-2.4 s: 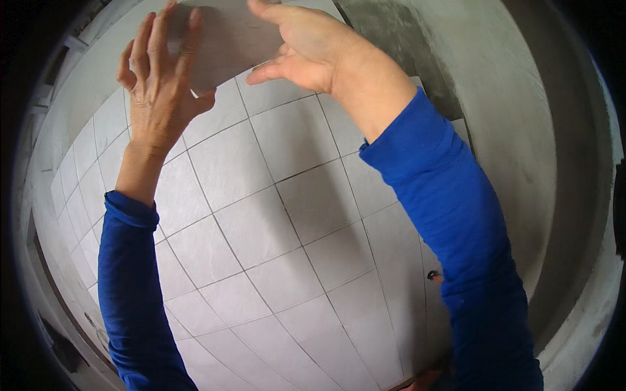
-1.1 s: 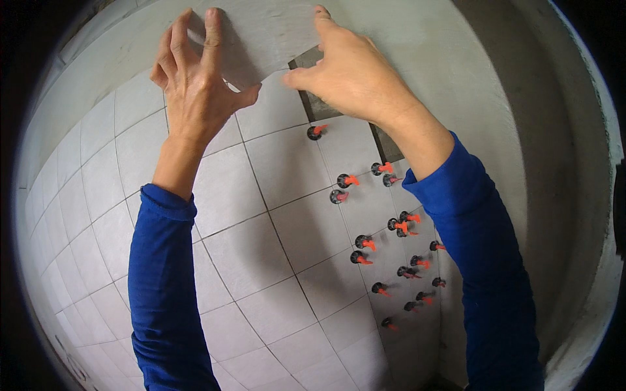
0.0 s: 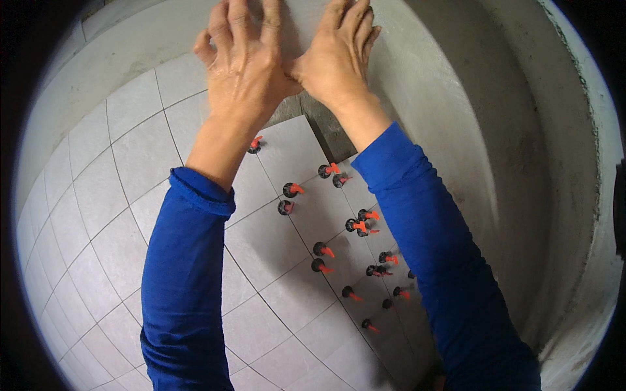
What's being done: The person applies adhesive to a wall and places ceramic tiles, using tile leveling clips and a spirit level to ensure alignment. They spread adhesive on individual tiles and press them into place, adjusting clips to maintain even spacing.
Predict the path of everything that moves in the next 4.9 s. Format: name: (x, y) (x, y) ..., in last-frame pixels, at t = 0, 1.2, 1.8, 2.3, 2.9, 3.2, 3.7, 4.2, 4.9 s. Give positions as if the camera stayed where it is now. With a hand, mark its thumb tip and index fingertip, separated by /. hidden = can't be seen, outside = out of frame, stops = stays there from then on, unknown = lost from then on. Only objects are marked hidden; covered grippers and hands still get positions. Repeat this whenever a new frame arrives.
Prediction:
gray ceramic tile: (298, 29) (351, 120) (348, 120) (343, 123) (339, 123) (338, 125) (335, 127) stops
left hand: (292, 74)/outside (154, 233)/(150, 217) (151, 233)/(149, 220) (284, 127)/(277, 116) (319, 106)/(306, 103) (317, 107)/(304, 105) (312, 106)/(300, 104) (310, 106)/(298, 104) (310, 111)/(298, 108)
right hand: (292, 53)/outside (325, 144)/(378, 114) (324, 148)/(372, 113) (323, 152)/(370, 116) (324, 152)/(365, 116) (359, 152)/(362, 126) (366, 146)/(360, 130) (366, 146)/(355, 129) (362, 156)/(358, 136)

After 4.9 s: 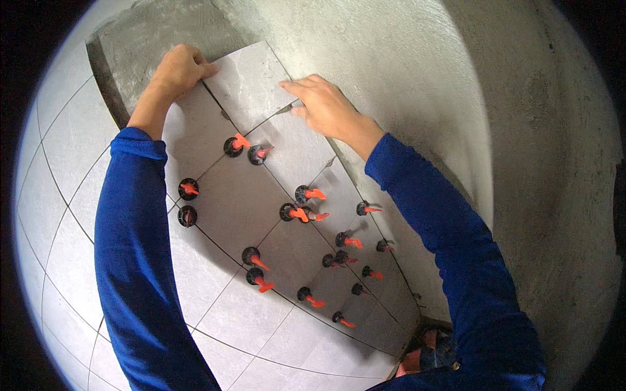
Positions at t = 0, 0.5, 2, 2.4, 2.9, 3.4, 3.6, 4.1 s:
left hand: (214, 69)/(200, 70) (213, 70)/(199, 71) (211, 69)/(199, 67) (209, 71)/(196, 69) (183, 53)/(169, 55) unknown
right hand: (291, 113)/(283, 86) (275, 121)/(284, 91) (274, 98)/(284, 85) (302, 119)/(303, 103) (287, 121)/(289, 108) (257, 57)/(257, 51) (245, 48)/(233, 45) (237, 110)/(225, 83)

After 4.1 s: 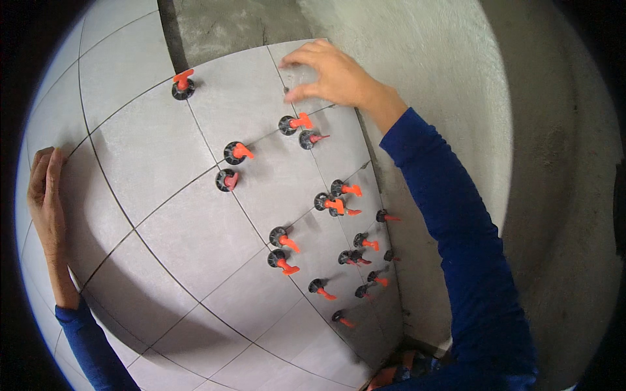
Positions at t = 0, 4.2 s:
right hand: (292, 93)/(287, 64) (360, 181)/(361, 163)

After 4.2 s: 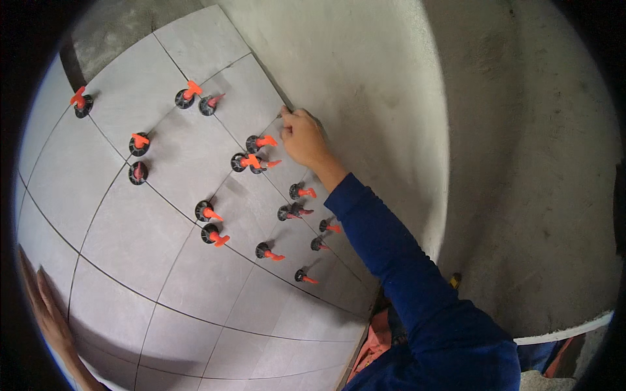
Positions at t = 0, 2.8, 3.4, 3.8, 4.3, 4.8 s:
right hand: (284, 129)/(282, 112) (362, 102)/(373, 62) (431, 360)/(436, 351) (433, 357)/(431, 348) (396, 337)/(393, 335) outside/(356, 388)

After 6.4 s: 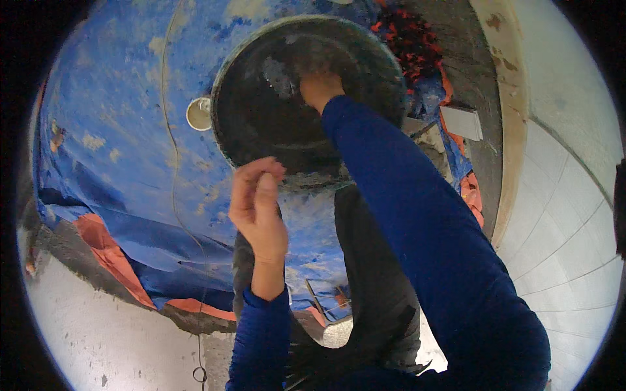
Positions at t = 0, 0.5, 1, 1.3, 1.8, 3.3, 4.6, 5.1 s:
black and red tile leveling clip: hidden hidden hidden hidden hidden (307, 121) (326, 134) (316, 91)
left hand: (275, 174)/(275, 162) (271, 166)/(270, 150) (275, 158)/(274, 146) (276, 158)/(275, 146) (277, 152)/(278, 141) (304, 136)/(291, 119) (324, 143)/(314, 119) (285, 130)/(286, 127)
right hand: (305, 85)/(302, 68) (289, 114)/(295, 105) (288, 126)/(288, 116) (312, 116)/(313, 103) (296, 102)/(300, 92) (312, 100)/(307, 108) (339, 124)/(337, 148) (319, 84)/(328, 87)

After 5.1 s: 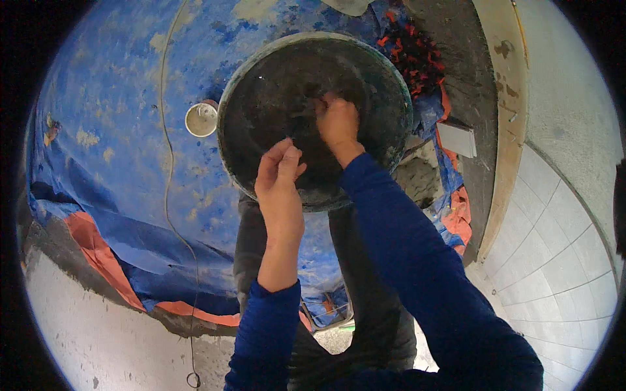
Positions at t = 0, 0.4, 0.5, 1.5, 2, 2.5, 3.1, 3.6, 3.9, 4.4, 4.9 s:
black and red tile leveling clip: (319, 104) (334, 106) (333, 129) (325, 100) (335, 157) (311, 156) (280, 150) (271, 151) (264, 151) stops
left hand: (291, 148)/(290, 143) (299, 154)/(294, 145) (311, 155)/(304, 141) (303, 158)/(286, 143) (332, 166)/(325, 145) (292, 150)/(296, 147) (284, 148)/(277, 139) (277, 150)/(269, 140) (272, 150)/(263, 138) stops
right hand: (323, 97)/(331, 100) (337, 105)/(340, 108) (340, 120)/(336, 128) (327, 96)/(334, 97) (344, 142)/(337, 151) (332, 134)/(331, 143) (320, 131)/(325, 113) (286, 108)/(293, 104) (287, 133)/(286, 127) (319, 126)/(323, 118) (282, 123)/(287, 116)

